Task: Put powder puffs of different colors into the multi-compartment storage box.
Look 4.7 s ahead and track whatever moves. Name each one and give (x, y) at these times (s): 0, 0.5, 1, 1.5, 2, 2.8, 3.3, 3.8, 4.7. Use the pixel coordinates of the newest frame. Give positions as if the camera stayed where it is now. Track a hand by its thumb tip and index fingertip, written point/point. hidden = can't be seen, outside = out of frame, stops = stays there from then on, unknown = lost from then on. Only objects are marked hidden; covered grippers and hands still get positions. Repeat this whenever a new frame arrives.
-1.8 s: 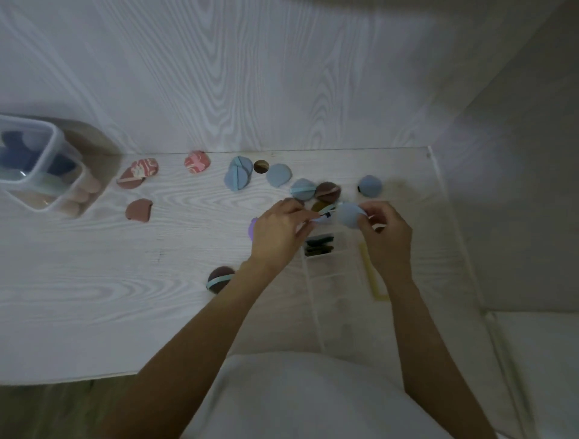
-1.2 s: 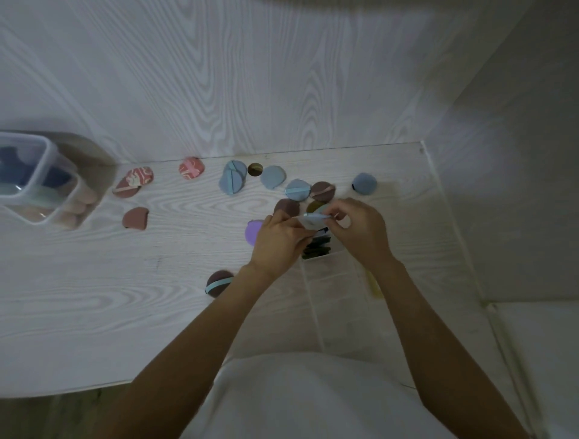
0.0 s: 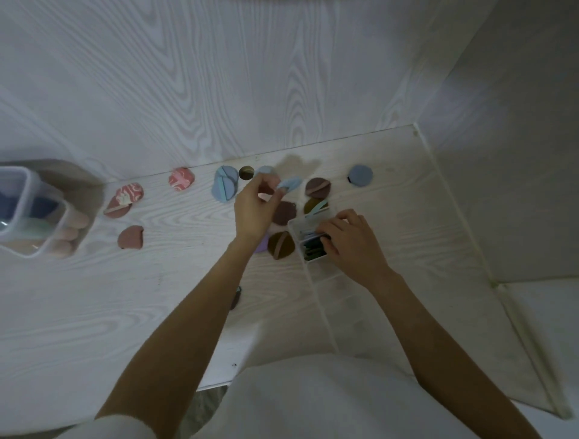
blue powder puff with light ribbon: (289, 185) (315, 223) (315, 225) hidden hidden hidden hidden hidden hidden
round blue powder puff: (360, 175) (360, 175) (360, 175) (357, 174) (349, 182) (306, 225) (298, 226) hidden hidden
light blue powder puff: (265, 171) (265, 171) (265, 171) (265, 171) (265, 171) (265, 171) (265, 171) (265, 171) (366, 233)
light blue powder puff with ribbon: (223, 188) (223, 188) (223, 188) (223, 188) (223, 188) (223, 188) (223, 188) (223, 188) (290, 234)
left hand: (285, 188)/(280, 186) (303, 224)/(303, 223) (304, 232)/(299, 229) (306, 232)/(304, 223) (305, 237)/(304, 232) (305, 240)/(297, 231) (294, 234)/(286, 220) (233, 203)/(227, 194) (286, 237)/(281, 235)
right hand: (324, 236)/(322, 236) (331, 238)/(323, 235) (333, 236)/(324, 228) (366, 178)/(364, 170) (356, 184)/(354, 174) (319, 227)/(318, 227) (314, 231)/(314, 231) (280, 186)/(274, 178) (370, 237)/(372, 214)

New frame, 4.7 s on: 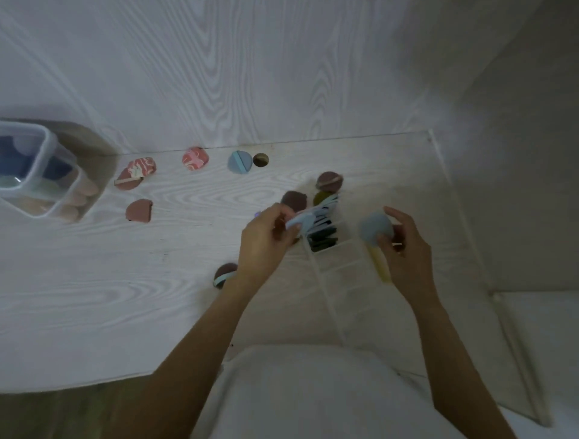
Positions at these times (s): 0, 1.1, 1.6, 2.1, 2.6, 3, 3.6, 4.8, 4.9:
light blue powder puff: (375, 228) (374, 239) (359, 243) (332, 262) (327, 265) (316, 248) hidden hidden hidden
light blue powder puff with ribbon: (301, 222) (344, 259) (343, 264) hidden hidden hidden hidden hidden hidden
light blue powder puff with ribbon: (240, 162) (240, 162) (240, 162) (240, 162) (240, 162) (240, 161) (323, 238) hidden hidden
left hand: (297, 224)/(292, 221) (327, 269)/(331, 264) (332, 274)/(334, 267) (333, 276)/(335, 271) (241, 185)/(236, 171) (234, 160)/(227, 160) (315, 239)/(321, 229) (233, 277)/(226, 256) (233, 279)/(227, 259)
right hand: (379, 233)/(383, 210) (378, 244)/(384, 227) (369, 247)/(369, 236) (334, 264)/(334, 266) (337, 266)/(328, 259) (327, 254)/(321, 247) (324, 256)/(318, 248) (274, 238)/(264, 230) (267, 230)/(254, 219)

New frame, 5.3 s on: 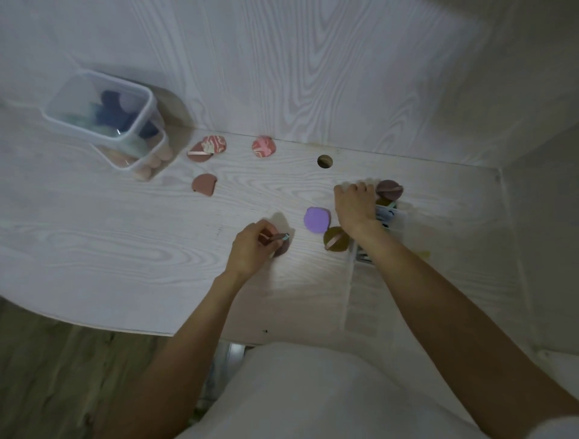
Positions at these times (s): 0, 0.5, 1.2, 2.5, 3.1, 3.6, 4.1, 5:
brown powder puff with blue ribbon: (278, 243) (366, 253) (380, 283) (378, 280) hidden hidden hidden hidden
plain brown powder puff: (362, 213) (386, 226) (381, 276) hidden hidden hidden hidden hidden
brown powder puff with tan ribbon: (389, 189) (389, 189) (389, 189) (415, 189) (411, 291) (394, 291) (400, 290) (400, 290)
olive powder puff with tan ribbon: (337, 239) (337, 239) (337, 239) (337, 239) (337, 239) (337, 239) (338, 239) (362, 259)
olive powder puff with blue ribbon: (385, 202) (385, 202) (385, 202) (385, 202) (385, 202) (385, 202) (388, 208) (424, 276)
left hand: (282, 241)/(277, 238) (363, 253)/(370, 247) (372, 289)/(378, 288) (368, 284)/(381, 278) (388, 298)/(397, 297) (388, 303)/(392, 298) (334, 245)/(340, 220) (362, 261)/(359, 251)
right hand: (343, 200)/(342, 190) (396, 234)/(400, 229) (395, 281)/(390, 278) (417, 194)/(419, 189) (418, 290)/(419, 287) (392, 303)/(392, 301) (397, 202)/(396, 194) (432, 285)/(438, 282)

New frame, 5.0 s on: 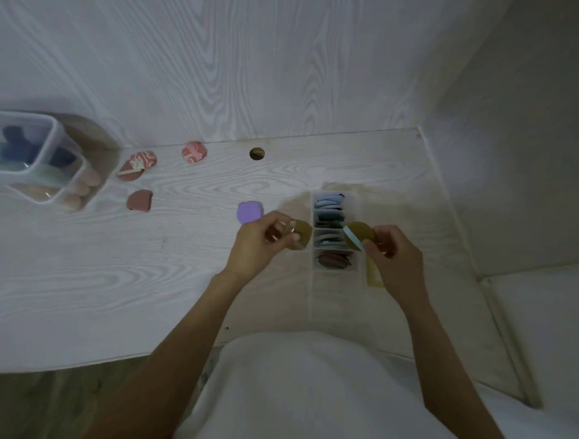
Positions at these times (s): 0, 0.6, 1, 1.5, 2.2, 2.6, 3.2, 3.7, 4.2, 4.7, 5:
olive powder puff with tan ribbon: (298, 234) (336, 292) (329, 290) (313, 264) stops
olive powder puff with blue ribbon: (358, 235) (377, 282) (338, 284) (326, 292) (315, 260) stops
purple powder puff: (250, 212) (250, 212) (250, 212) (250, 212) (281, 214) (323, 251) (326, 257) (315, 252) (313, 251) hidden hidden
left hand: (297, 236)/(292, 226) (341, 296)/(334, 297) (322, 301)/(330, 293) (303, 266)/(304, 260) (271, 211)/(273, 208) (315, 245)/(315, 243) (322, 255)/(325, 255) (306, 251)/(303, 240) (303, 250)/(301, 238) (237, 234)/(243, 227) (124, 217)/(123, 208)
right hand: (365, 242)/(369, 237) (390, 286)/(390, 281) (349, 289)/(349, 286) (333, 303)/(336, 296) (329, 266)/(323, 260) (332, 266)/(322, 257) (334, 270)/(326, 258) (326, 259)/(328, 252) (318, 254)/(331, 257) (290, 228)/(288, 223) (208, 206)/(203, 193)

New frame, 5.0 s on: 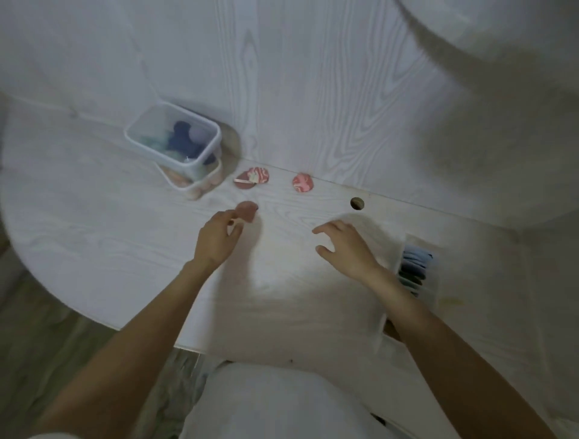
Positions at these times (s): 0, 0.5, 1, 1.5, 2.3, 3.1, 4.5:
clear compartment storage box with yellow handle: (407, 290) (407, 290) (407, 290) (407, 290) (370, 277) (341, 261) (308, 224)
pink patterned powder puff: (302, 183) (305, 211) (309, 247) (421, 326) (396, 315) (344, 310) (304, 272)
pink and white patterned powder puff: (259, 175) (263, 179) (266, 204) (381, 332) (353, 328) (329, 313) (299, 274)
left hand: (240, 225)/(239, 216) (258, 174)/(259, 179) (263, 201)/(269, 198) (396, 340)/(401, 335) (356, 341)/(361, 336) (321, 322)/(334, 317) (248, 213)/(246, 202)
right hand: (317, 244)/(314, 229) (292, 184)/(291, 173) (303, 244)/(303, 234) (423, 324)/(427, 325) (401, 315)/(403, 314) (350, 317)/(351, 311) (323, 284)/(312, 271)

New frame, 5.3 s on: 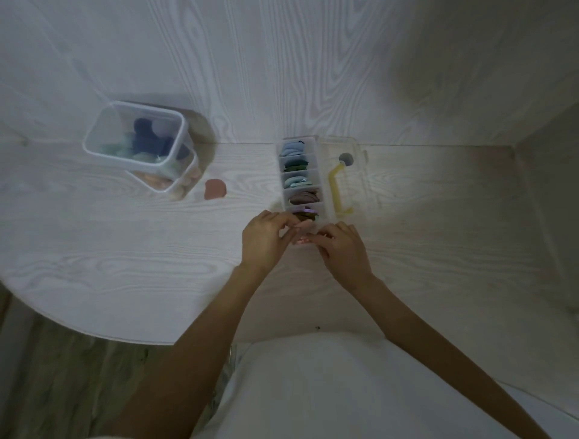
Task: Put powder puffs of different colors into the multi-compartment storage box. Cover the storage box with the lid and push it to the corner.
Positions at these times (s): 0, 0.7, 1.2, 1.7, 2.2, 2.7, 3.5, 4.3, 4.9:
clear compartment storage box with yellow handle: (301, 190) (301, 190) (301, 190) (301, 190) (301, 190) (301, 190) (301, 190) (325, 202) (341, 204)
pink patterned powder puff: (303, 240) (304, 240) (305, 239) (302, 239) (303, 239) (304, 239) hidden (341, 245) hidden
dusty rose powder puff with ribbon: (214, 188) (214, 188) (216, 187) (265, 188) (305, 224) (306, 227) (305, 230) (339, 240) hidden
left hand: (297, 226)/(295, 225) (293, 228)/(304, 222) (221, 192)/(211, 186) (263, 191)/(260, 186) (300, 218)/(297, 221) (303, 223)/(307, 220) (301, 230)/(310, 224) (316, 244)/(310, 223) (332, 186)/(331, 162)
right hand: (321, 238)/(308, 234) (321, 240)/(309, 236) (315, 243)/(311, 233) (313, 241)/(309, 231) (316, 242)/(307, 230) (316, 241)/(308, 232) (324, 242)/(316, 234) (400, 206)/(383, 203) (344, 238)/(337, 214)

